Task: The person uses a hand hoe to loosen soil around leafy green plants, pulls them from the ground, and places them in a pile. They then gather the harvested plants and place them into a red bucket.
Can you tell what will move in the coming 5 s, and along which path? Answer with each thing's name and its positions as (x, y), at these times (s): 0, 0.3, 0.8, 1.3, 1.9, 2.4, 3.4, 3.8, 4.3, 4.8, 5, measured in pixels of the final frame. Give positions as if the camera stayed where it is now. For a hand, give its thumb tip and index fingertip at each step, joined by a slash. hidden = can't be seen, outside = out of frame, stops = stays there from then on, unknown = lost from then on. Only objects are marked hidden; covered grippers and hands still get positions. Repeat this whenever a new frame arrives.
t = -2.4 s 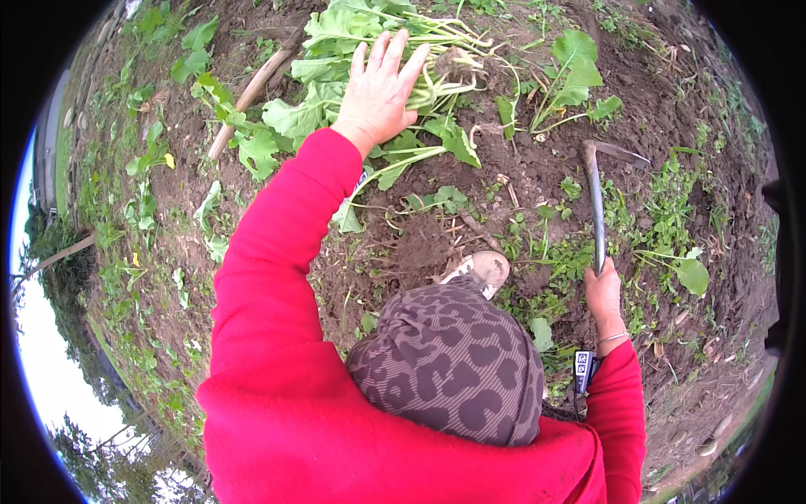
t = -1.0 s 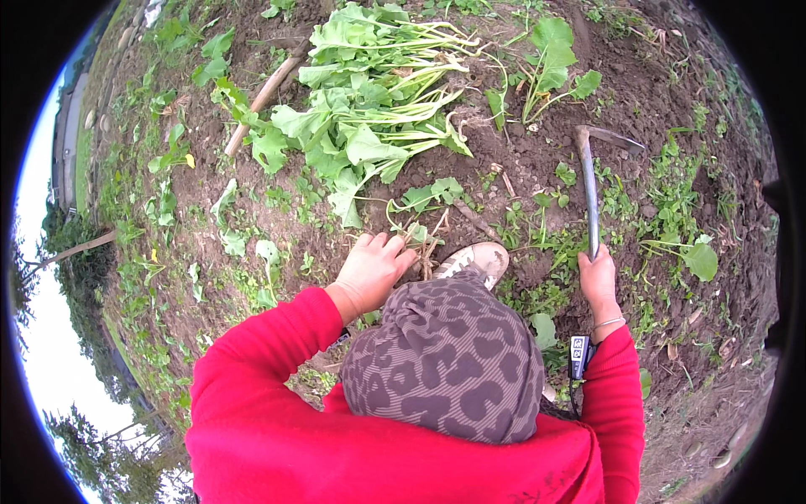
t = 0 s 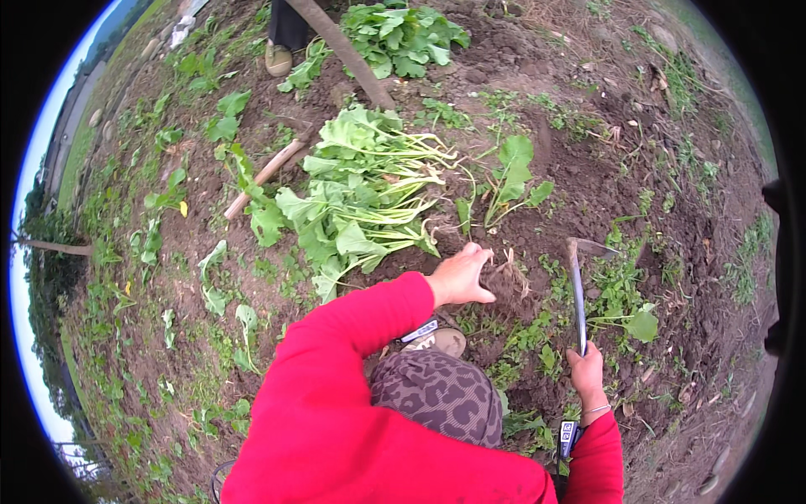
metal hand hoe: (578, 287) (586, 305) (627, 335) (660, 385) (651, 401) (648, 382) (609, 380) (607, 386) (631, 443) (594, 454) (605, 481)
bunch of leafy seedlings: (365, 189) (369, 173) (377, 142) (369, 139) (366, 148) (378, 104) (741, 206) (726, 214) (699, 237) (710, 259) (710, 259)
left hand: (490, 301)/(489, 255) (388, 273)/(407, 224) (373, 181)/(387, 116) (380, 192)/(390, 137) (376, 193)/(382, 160) (384, 164)/(384, 115) (710, 206)/(729, 176) (699, 209)/(718, 198) (673, 233)/(695, 219) (677, 277)/(671, 270) (681, 261)/(673, 258)
right hand: (571, 351)/(577, 353) (578, 371)/(585, 375) (617, 414)/(624, 415) (634, 448)/(644, 441) (635, 455)/(642, 452) (633, 428)/(639, 423) (606, 428)/(607, 425) (604, 432)/(607, 432) (615, 460)/(612, 466) (579, 450)/(572, 457) (587, 470)/(580, 474)

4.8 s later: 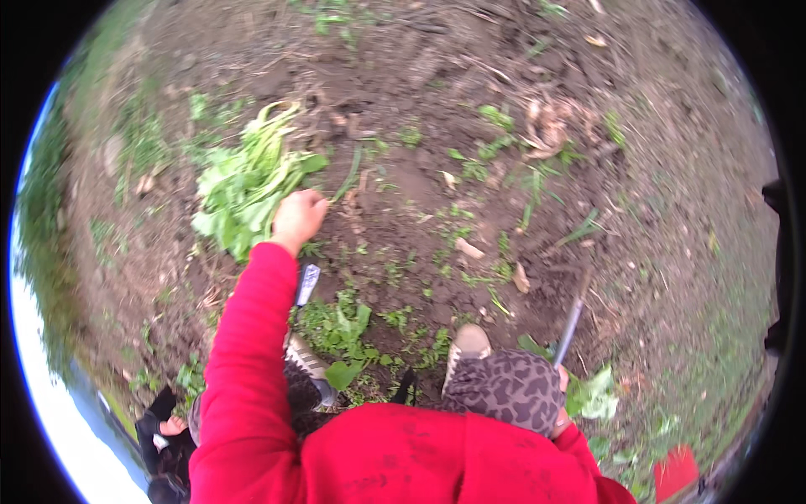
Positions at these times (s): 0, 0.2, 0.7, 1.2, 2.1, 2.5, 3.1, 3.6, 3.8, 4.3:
metal hand hoe: (573, 318) (622, 317) (542, 309) (531, 293) (542, 298) (660, 326) (584, 288) (552, 278) (543, 300) (541, 310)
broad-leafed seedling: hidden (283, 167) (287, 171) (326, 176) (432, 198) (432, 191) (500, 177) (502, 184) (534, 178) (568, 242)
left hand: (323, 201)/(320, 201) (306, 179)/(309, 187) (272, 174)/(272, 159) (246, 109)/(281, 89) (419, 237)/(411, 239) (415, 228)/(413, 238) (468, 234)/(469, 239) (488, 246)/(488, 241) (512, 249)/(511, 245) (515, 269)/(509, 261)
right hand: (540, 356)/(541, 368) (574, 356)/(572, 367) (515, 351)/(515, 363) (505, 342)/(500, 355) (518, 330)/(520, 336) (589, 332)/(586, 338) (553, 327)/(554, 335) (531, 329)/(533, 337) (517, 336)/(519, 342) (519, 345)/(520, 352)

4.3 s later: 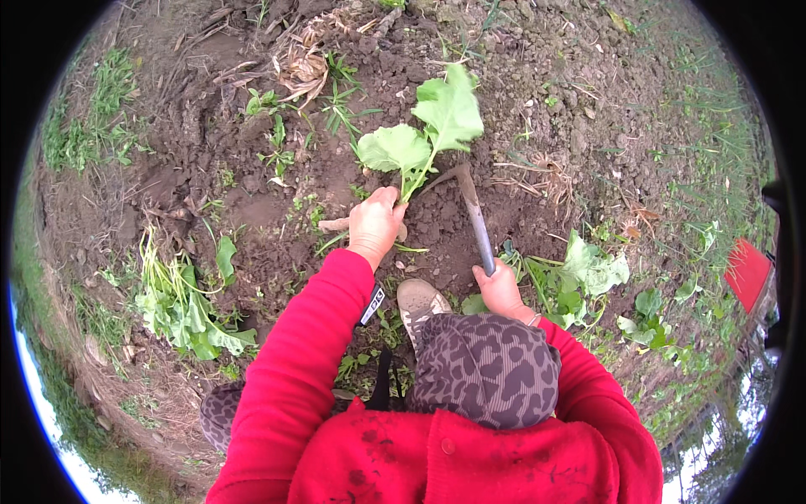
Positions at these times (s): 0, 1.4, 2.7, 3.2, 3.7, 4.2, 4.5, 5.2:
metal hand hoe: (476, 217) (477, 193) (452, 200) (454, 220) (405, 247) (356, 222) (340, 226) (296, 183)
broad-leafed seedling: (422, 141) (386, 185) (361, 160) (345, 163) stops
leafy green seedling: hidden hidden hidden hidden (162, 269) (147, 336) (144, 355) (206, 307)
left hand: (405, 204)/(394, 201) (399, 210)/(388, 196) (382, 229)/(372, 196) (189, 269)/(188, 268) (178, 253)/(180, 260) (116, 350)/(121, 342) (121, 370)/(126, 359) (225, 281)/(238, 290)
right hand: (475, 268)/(484, 272) (459, 239)/(466, 251) (496, 254)/(501, 248) (492, 267)/(498, 257) (455, 279)/(457, 268) (405, 257)/(408, 246) (389, 255)/(392, 241) (323, 226)/(342, 225)

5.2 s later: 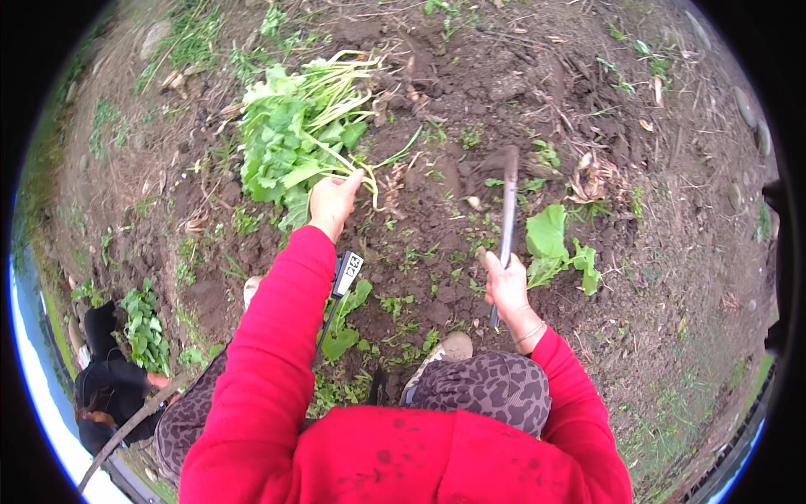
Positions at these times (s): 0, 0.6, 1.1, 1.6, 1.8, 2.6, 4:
metal hand hoe: (509, 214) (527, 206) (488, 236) (511, 208) (528, 189) (522, 186) (509, 227)
leafy green seedling: (315, 161) (326, 156) (324, 175) (321, 183) (327, 164) (357, 123) (507, 154)
left hand: (363, 174)/(349, 188) (350, 165)/(346, 169) (367, 188)/(366, 187) (403, 193)/(403, 197) (410, 201)/(408, 199) (437, 182)/(434, 173) (467, 168)/(470, 159)
right hand: (487, 253)/(495, 266) (503, 241)/(508, 253) (484, 292)/(495, 285) (498, 239)/(504, 250) (517, 228)/(525, 239) (526, 229)/(536, 233) (496, 280)/(503, 283)

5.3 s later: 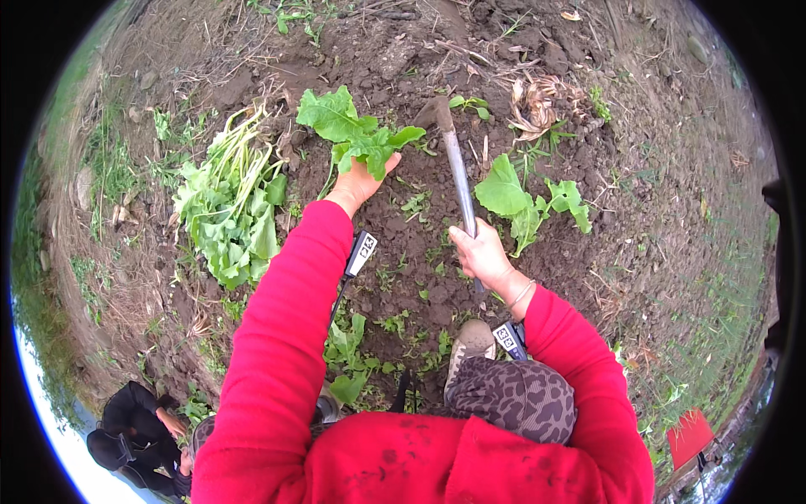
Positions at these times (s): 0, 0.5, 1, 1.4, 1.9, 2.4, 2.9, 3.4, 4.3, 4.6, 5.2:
metal hand hoe: (457, 170) (456, 180) (473, 230) (433, 270) (440, 237) (420, 264) stops
bunch of leafy seedlings: (233, 202) (233, 202) (233, 202) (233, 202) (233, 202) (233, 202) (227, 203) (219, 207) (104, 334) stops
long-stemmed leafy seedling: hidden hidden (232, 166) (197, 199) (113, 333) (144, 327) (192, 303) (193, 305) (213, 293) (207, 292) (183, 285)
left hand: (371, 143)/(382, 134) (333, 179)/(326, 166) (266, 170)/(253, 166) (192, 180)/(193, 176) (77, 364)/(76, 346) (133, 336)/(128, 320) (203, 345)/(200, 333) (205, 350)/(202, 336) (237, 333)/(241, 322) (236, 318)/(242, 309) (217, 306)/(219, 297)
right hand: (452, 229)/(459, 237) (478, 241)/(487, 230) (494, 296)/(501, 280) (486, 311)/(485, 295) (489, 281)/(498, 267) (315, 229)/(262, 191) (251, 157)/(228, 154) (244, 148)/(231, 144) (145, 430)/(143, 426) (156, 470)/(145, 456) (313, 257)/(312, 253)

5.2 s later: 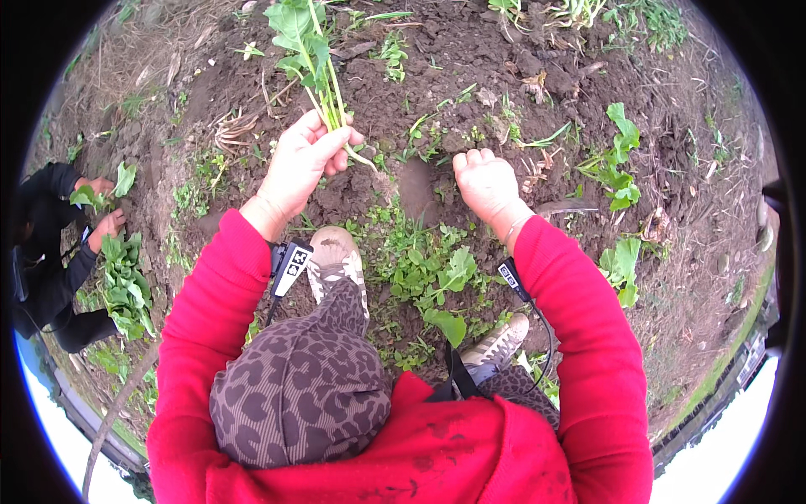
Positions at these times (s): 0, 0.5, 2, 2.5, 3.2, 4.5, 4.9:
long-stemmed leafy seedling: (315, 63) (343, 82) (427, 138) (431, 133) (431, 163) (440, 122) (440, 122)
pale-stemmed leafy seedling: (506, 6) hidden hidden hidden hidden outside hidden
left hand: (347, 131)/(351, 122) (400, 155)/(397, 146) (404, 171)/(401, 165) (406, 170)/(407, 159) (412, 144)/(428, 151) (347, 132)/(357, 116) (371, 32)/(380, 41)
right hand: (466, 172)/(467, 168) (477, 242)/(474, 231) (445, 221)/(463, 193) (438, 206)/(446, 178) (440, 185)/(442, 177) (497, 24)/(512, 23) (482, 2)/(470, 1)

